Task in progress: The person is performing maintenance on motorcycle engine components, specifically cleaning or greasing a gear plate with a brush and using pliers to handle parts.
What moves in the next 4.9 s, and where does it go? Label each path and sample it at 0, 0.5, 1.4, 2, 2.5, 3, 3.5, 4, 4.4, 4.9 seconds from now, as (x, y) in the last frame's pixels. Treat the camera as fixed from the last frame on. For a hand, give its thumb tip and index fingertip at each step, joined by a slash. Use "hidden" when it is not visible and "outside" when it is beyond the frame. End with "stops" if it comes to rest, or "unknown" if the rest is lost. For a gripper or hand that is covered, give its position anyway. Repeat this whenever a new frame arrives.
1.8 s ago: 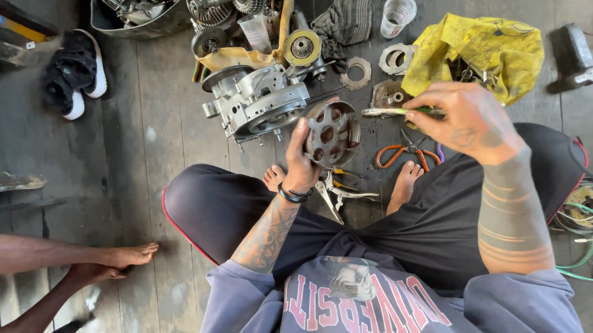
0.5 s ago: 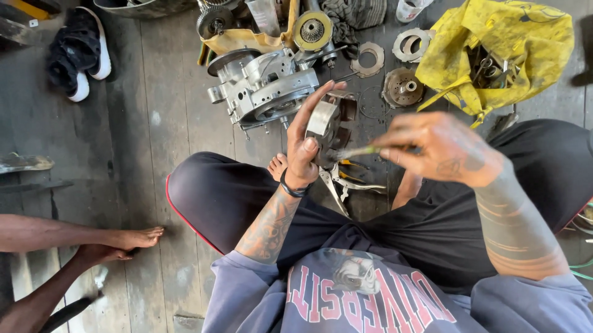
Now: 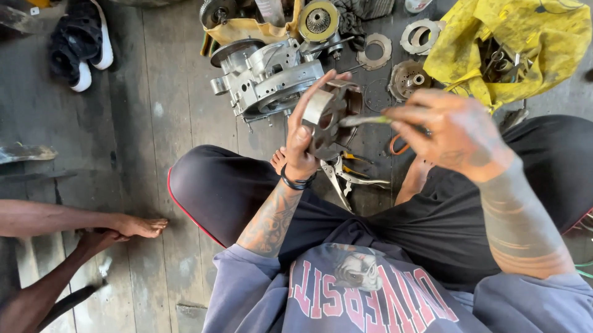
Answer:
round metal clutch drum with holes: (333, 119) (332, 122) (339, 120) (347, 125) (343, 119) (340, 117) (344, 118) (329, 115) (335, 118) (327, 117)
green and white toothbrush: (391, 119) (383, 140) (413, 88) (409, 90) (388, 104) (374, 110) (373, 115) (375, 123) (385, 108) (378, 115)
left hand: (309, 129)/(334, 73) (315, 144)/(334, 79) (301, 103)/(346, 81) (307, 106)/(343, 96) (305, 93)/(339, 87) (302, 102)/(324, 93) (322, 118)/(332, 84) (287, 106)/(309, 80) (297, 111)/(317, 97) (288, 116)/(308, 95)
right hand: (399, 128)/(385, 116) (388, 137)/(377, 129) (400, 91)/(400, 82) (392, 94)/(393, 85) (386, 106)/(387, 98) (378, 120)/(372, 108) (376, 121)/(367, 112) (378, 125)/(372, 119) (385, 111)/(381, 105) (383, 120)/(375, 116)

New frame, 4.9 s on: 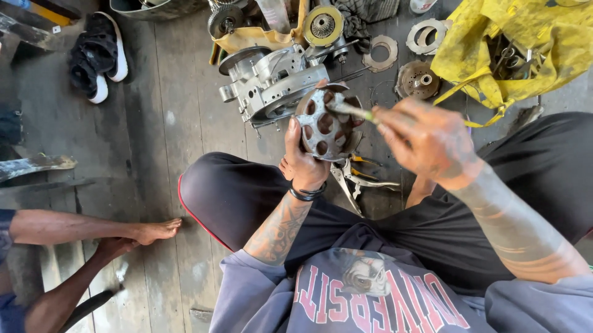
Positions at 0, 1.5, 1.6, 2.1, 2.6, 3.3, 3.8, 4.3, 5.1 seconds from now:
round metal clutch drum with holes: (329, 122) (339, 126) (339, 127) (346, 131) (335, 125) (332, 127) (324, 127) (328, 122) (344, 117)
green and white toothbrush: (378, 118) (366, 147) (370, 141) (382, 130) (394, 131) (407, 109) (382, 140) (407, 106) (420, 96)
left hand: (290, 122)/(309, 101) (275, 111)/(321, 97) (282, 114)/(328, 99) (296, 114)/(341, 100) (297, 111)/(336, 88) (311, 139)/(328, 85) (294, 138)/(319, 82) (302, 126)/(322, 84) (306, 105)/(328, 92)
right hand: (383, 124)/(376, 120) (368, 149)/(360, 143) (374, 141)/(364, 134) (382, 130)/(365, 125) (387, 138)/(378, 131) (395, 121)/(388, 115) (375, 145)/(367, 137) (393, 119)/(389, 111) (405, 103)/(405, 98)

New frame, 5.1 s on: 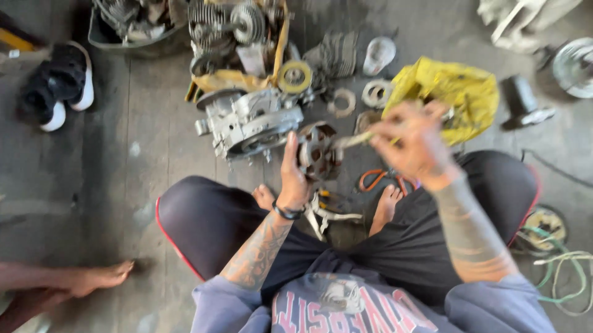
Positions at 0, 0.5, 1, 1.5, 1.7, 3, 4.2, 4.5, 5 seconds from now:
round metal clutch drum with holes: (320, 152) (322, 147) (320, 149) (323, 147) (321, 147) (328, 155) (299, 142) (305, 146) (306, 148)
green and white toothbrush: (383, 133) (367, 130) (382, 115) (359, 140) (381, 112) (363, 128) (350, 156) (351, 157) (358, 146)
left hand: (286, 139)/(306, 130) (294, 132)/(315, 128) (291, 130)/(320, 125) (290, 129)/(320, 124) (290, 128)/(320, 124) (295, 129)/(332, 128) (276, 151)/(294, 106) (288, 159)/(301, 110) (280, 157)/(302, 109)
right hand: (371, 139)/(371, 135) (363, 133)/(360, 130) (371, 122)/(370, 119) (352, 141)/(351, 137) (371, 117)/(371, 113) (355, 132)/(355, 124) (350, 156)/(347, 150) (352, 156)/(348, 152) (354, 153)/(353, 147)

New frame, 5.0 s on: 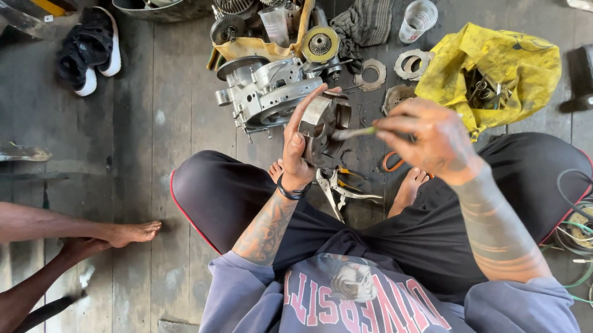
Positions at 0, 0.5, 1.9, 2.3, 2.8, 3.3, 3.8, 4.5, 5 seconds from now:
green and white toothbrush: (383, 130) (360, 154) (380, 139) (377, 142) (384, 123) (395, 110) (375, 139) (378, 128) (375, 123)
left hand: (296, 137)/(324, 83) (278, 134)/(319, 85) (279, 118)/(311, 89) (282, 118)/(313, 90) (281, 116)/(317, 93) (283, 112)/(321, 90) (288, 116)/(317, 97) (292, 109)/(327, 96) (291, 108)/(325, 99)
right hand: (378, 137)/(377, 131) (360, 157)/(355, 153) (370, 137)/(365, 134) (367, 140)/(363, 136) (378, 125)/(377, 121) (385, 116)/(384, 111) (369, 136)/(363, 131) (373, 130)/(368, 125) (372, 124)/(370, 120)

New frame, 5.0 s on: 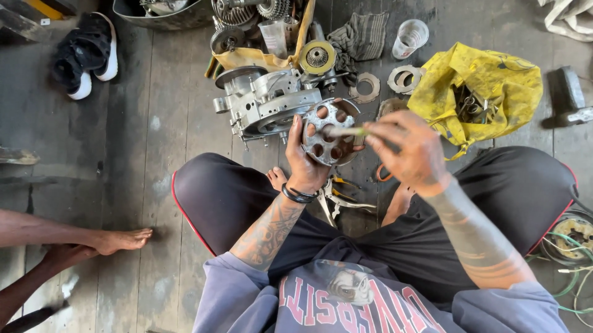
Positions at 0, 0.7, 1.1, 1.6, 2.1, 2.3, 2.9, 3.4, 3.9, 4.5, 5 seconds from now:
round metal clutch drum with holes: (333, 132) (337, 136) (337, 138) (333, 133) (331, 132) (324, 128) (323, 127) (323, 132) (323, 130) (339, 140) (351, 137)
green and white toothbrush: (372, 131) (374, 129) (381, 120) (374, 124) (374, 124) (373, 129) (373, 148) (377, 146) (390, 134) (374, 144) (407, 115)
left hand: (291, 116)/(324, 108) (300, 119)/(330, 111) (300, 120)/(331, 113) (294, 117)/(326, 106) (301, 120)/(324, 108) (299, 119)/(318, 101) (308, 129)/(315, 92) (300, 137)/(320, 90) (283, 124)/(315, 99) (298, 121)/(329, 110) (368, 165)/(337, 97)
right hand: (370, 133)/(367, 129) (371, 133)/(369, 127) (380, 124)/(373, 118) (376, 126)/(369, 121) (381, 126)/(373, 123) (382, 133)/(376, 132) (381, 149)/(373, 148) (377, 154)/(374, 151) (381, 137)/(378, 134) (373, 139)/(370, 138) (395, 126)/(384, 111)

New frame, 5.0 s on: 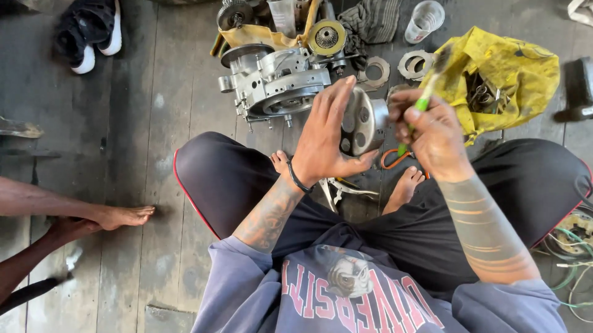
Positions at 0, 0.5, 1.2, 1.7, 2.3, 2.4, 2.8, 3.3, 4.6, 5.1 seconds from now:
round metal clutch drum with holes: (363, 121) (365, 119) (357, 130) (359, 131) (351, 125) (343, 122) (314, 110) (317, 113) (339, 120) (349, 132)
green and white toothbrush: (423, 102) (425, 111) (431, 99) (398, 130) (410, 110) (385, 140) (371, 143) (407, 110) (409, 110) (391, 142)
left hand: (378, 151)/(352, 77) (312, 108)/(343, 85) (320, 105)/(368, 94) (326, 111)/(362, 105) (314, 107)/(344, 100) (305, 105)/(343, 88) (273, 102)/(311, 69) (277, 104)/(315, 73) (303, 105)/(338, 85) (321, 116)/(357, 99)
right hand: (409, 113)/(398, 97) (410, 122)/(403, 117) (419, 106)/(419, 90) (377, 127)/(379, 118) (390, 114)/(393, 107) (371, 139)/(369, 130) (361, 140)/(361, 132) (386, 116)/(390, 113) (391, 118)/(394, 115) (380, 137)/(378, 135)

